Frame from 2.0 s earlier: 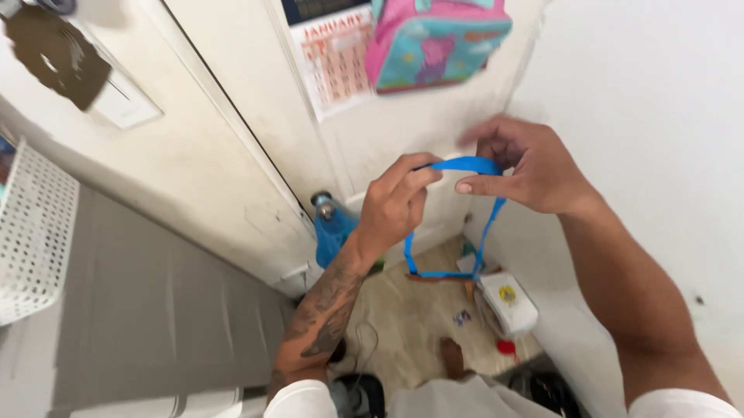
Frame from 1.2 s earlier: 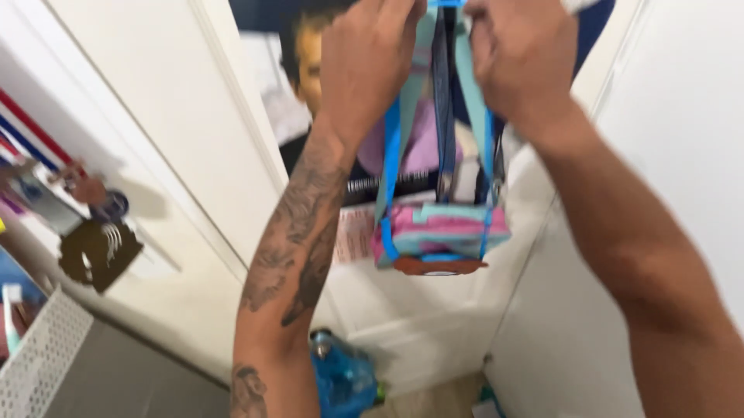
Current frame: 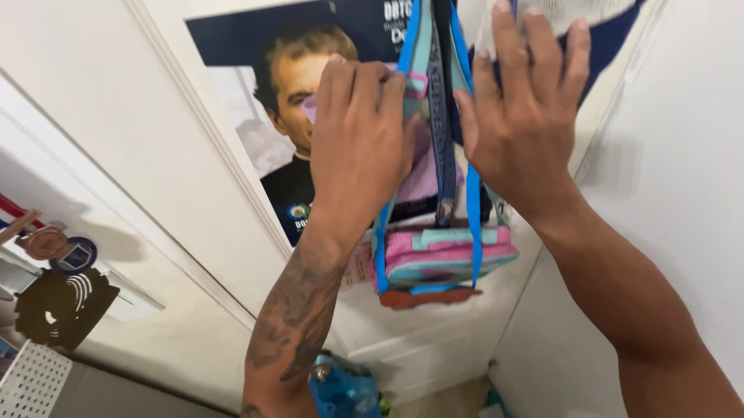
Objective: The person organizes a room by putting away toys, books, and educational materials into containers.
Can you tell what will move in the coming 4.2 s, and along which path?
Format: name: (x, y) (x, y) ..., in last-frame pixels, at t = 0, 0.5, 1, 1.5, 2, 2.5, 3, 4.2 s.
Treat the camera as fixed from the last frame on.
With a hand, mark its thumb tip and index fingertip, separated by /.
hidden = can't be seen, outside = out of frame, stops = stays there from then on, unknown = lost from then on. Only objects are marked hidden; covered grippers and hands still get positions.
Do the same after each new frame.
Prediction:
left hand: (416, 123)/(401, 85) (491, 377)/(495, 361) outside outside outside outside outside outside
right hand: (469, 103)/(487, 68) (520, 308)/(528, 310) outside outside outside outside outside outside

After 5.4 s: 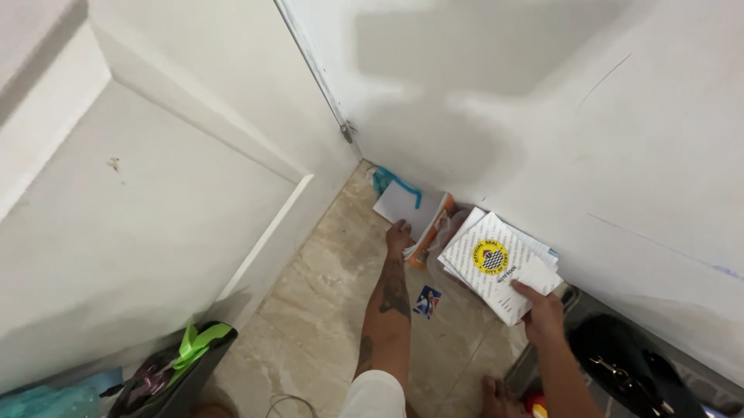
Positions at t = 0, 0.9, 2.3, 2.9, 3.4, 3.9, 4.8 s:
white booklets with round yellow logo: (500, 266) (557, 320) (501, 259) (509, 250) stops
plain white paper sheet: (403, 207) (478, 253) hidden hidden hidden hidden hidden
yellow and white leaflet: hidden (413, 219) (415, 218) (418, 212) (390, 229) (327, 277) (630, 277)
orange colouring book: (432, 230) (432, 230) (432, 230) (432, 230) (435, 215) (408, 270) outside
left hand: (409, 220)/(404, 214) (462, 276)/(438, 254) (410, 222)/(397, 208) (421, 233)/(407, 222) (381, 250)/(380, 243) (347, 290)/(355, 281) (484, 271)/(513, 255)
right hand: (515, 285)/(521, 274) (570, 324)/(561, 308) (475, 251)/(490, 236) (474, 244)/(488, 230) (409, 245)/(408, 243) (449, 238)/(445, 221) (679, 388)/(625, 356)

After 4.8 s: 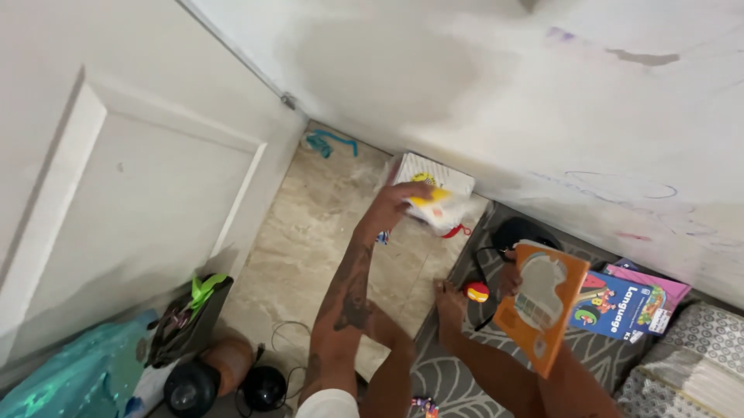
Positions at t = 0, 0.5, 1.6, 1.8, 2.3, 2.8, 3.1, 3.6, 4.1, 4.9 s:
yellow and white leaflet: (439, 207) (417, 173) (417, 173) (417, 173) hidden hidden hidden hidden hidden hidden
orange colouring book: (541, 304) (487, 274) (437, 200) (438, 197) (436, 189) (434, 203) stops
thin blue strip: (338, 138) (338, 138) (338, 138) (338, 138) (338, 138) (338, 138) (338, 138) (350, 184) (337, 245) outside
crumpled teal and white cloth: (317, 144) (317, 144) (317, 144) (317, 144) (317, 144) (317, 144) (319, 140) (342, 197) (355, 271) outside
left hand: (407, 209)/(426, 193) (371, 192)/(373, 194) (419, 204)/(398, 195) (416, 204)/(392, 187) (418, 198)/(399, 190) (356, 175)/(348, 169) (345, 146)/(327, 130) (352, 187)/(348, 190) (328, 267)/(337, 265) outside
right hand: (543, 269)/(509, 254) (492, 244)/(463, 241) (471, 195)/(480, 190) (464, 197)/(477, 187) (444, 206)/(442, 184) (417, 193)/(420, 186) (409, 189)/(418, 184) (406, 188)/(413, 182) (337, 278)/(341, 247) unknown

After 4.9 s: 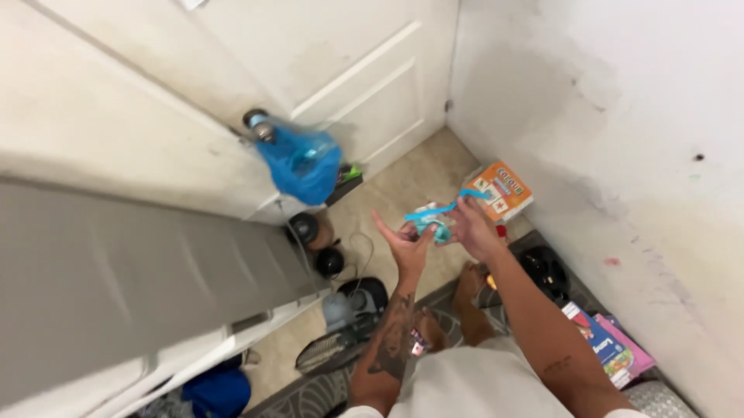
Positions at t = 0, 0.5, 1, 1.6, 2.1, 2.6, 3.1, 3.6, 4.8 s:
thin blue strip: (448, 207) (387, 198) (301, 165) stops
crumpled teal and white cloth: (432, 226) (353, 268) (307, 241) (361, 195) (416, 214) (508, 266) hidden hidden (446, 160)
left hand: (430, 226)/(375, 206) (353, 260)/(347, 251) (311, 246)/(313, 241) (335, 198)/(354, 188) (328, 191)/(349, 198) (414, 231)/(413, 232) (491, 279)/(491, 284) (565, 340)/(561, 343) (413, 306)/(409, 298)
right hand: (458, 195)/(450, 199) (390, 194)/(390, 190) (307, 162)/(312, 158) (369, 202)/(356, 181) (428, 206)/(418, 207) (513, 257)/(507, 263) (569, 331)/(553, 345) (632, 400)/(610, 411) (478, 170)/(481, 171)

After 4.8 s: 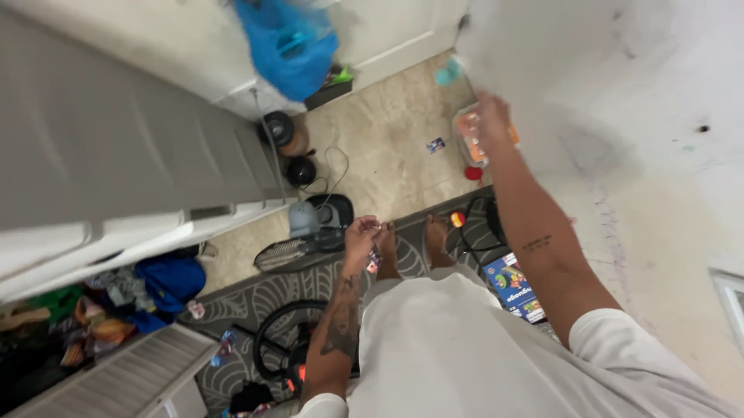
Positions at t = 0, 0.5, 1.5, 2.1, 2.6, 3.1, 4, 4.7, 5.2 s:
crumpled teal and white cloth: (449, 73) (427, 73) stops
small blue picture card: (436, 145) (436, 145) (436, 145) (442, 144) (437, 145) (443, 149) (450, 158) (483, 131) (489, 146)
small red pouch: (473, 173) (473, 173) (473, 173) (477, 170) (466, 172) (461, 170) (458, 168) (454, 178) (480, 179)
left hand: (378, 225)/(376, 217) (441, 176)/(443, 169) (482, 206)/(482, 210) (444, 152)/(442, 148) (441, 151)/(430, 144) (447, 152)/(438, 146) (453, 161)/(447, 151) (490, 129)/(486, 119) (478, 171)/(479, 169)
right hand: (477, 96)/(480, 98) (534, 172)/(524, 175) (497, 197)/(495, 203) (469, 171)/(482, 171) (460, 174)/(470, 173) (455, 171)/(465, 171) (452, 170)/(461, 170) (451, 182)/(452, 187) (481, 192)/(480, 193)

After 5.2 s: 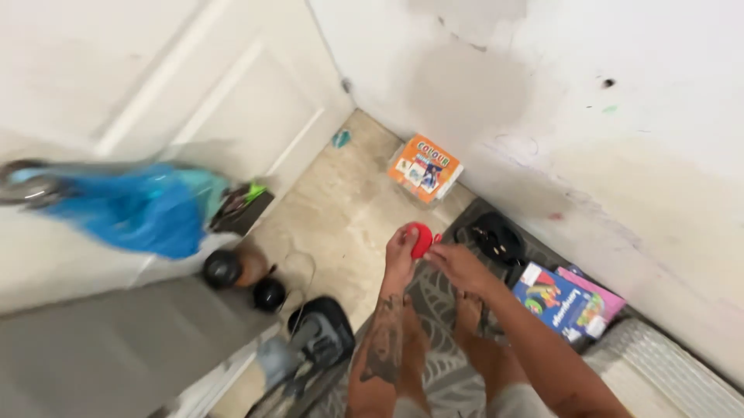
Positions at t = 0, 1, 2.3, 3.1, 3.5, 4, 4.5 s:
small red pouch: (418, 239) outside outside outside outside outside outside
left hand: (414, 228)/(417, 223) outside outside outside outside outside outside
right hand: (425, 259)/(427, 258) outside outside outside outside outside outside

